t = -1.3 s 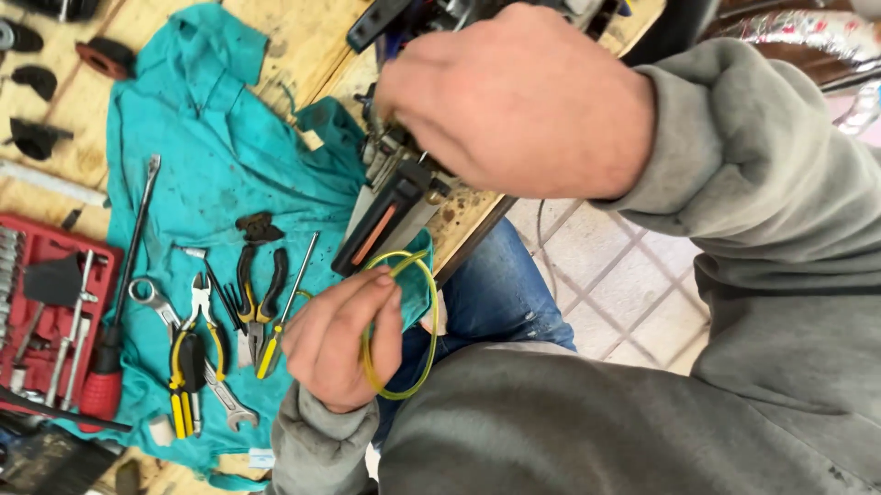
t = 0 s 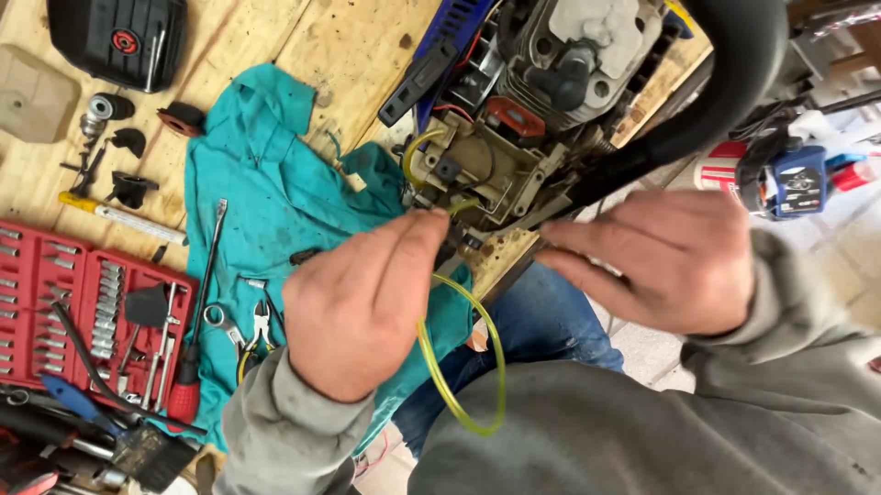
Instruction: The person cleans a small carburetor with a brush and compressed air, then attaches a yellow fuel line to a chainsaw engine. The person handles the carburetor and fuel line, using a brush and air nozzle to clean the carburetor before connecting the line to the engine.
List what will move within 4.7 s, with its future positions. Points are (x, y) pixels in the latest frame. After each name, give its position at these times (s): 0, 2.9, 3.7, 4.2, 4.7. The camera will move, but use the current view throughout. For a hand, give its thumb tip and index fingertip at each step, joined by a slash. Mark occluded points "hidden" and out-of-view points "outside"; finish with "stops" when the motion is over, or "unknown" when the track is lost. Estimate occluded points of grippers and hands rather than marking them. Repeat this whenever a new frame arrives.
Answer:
yellow fuel line: (461, 351) hidden (536, 290) (509, 308) (518, 284)
cigarette: hidden outside outside (258, 448) outside
left hand: (425, 242)/(434, 203) outside unknown

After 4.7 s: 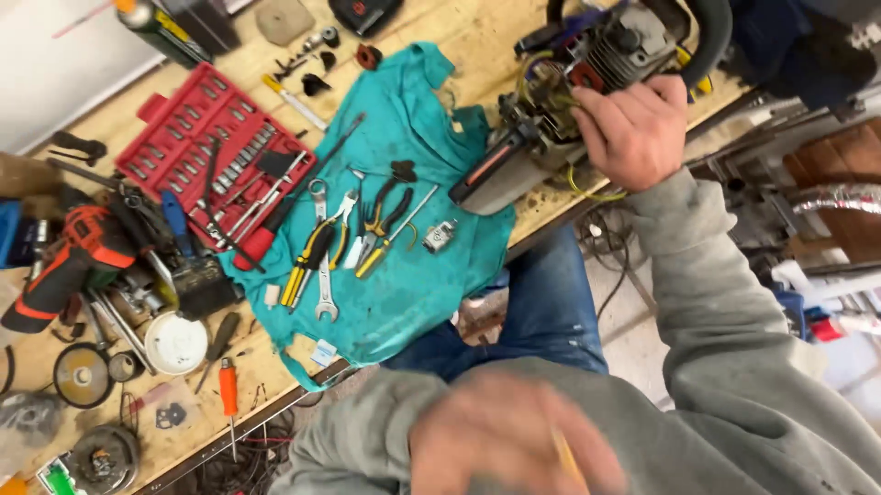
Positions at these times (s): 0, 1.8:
yellow fuel line: (578, 183) (565, 202)
cigarette: (567, 456) (257, 312)
left hand: (508, 488)/(555, 449) (258, 342)/(262, 334)
right hand: (577, 100)/(576, 88) (566, 119)/(564, 104)

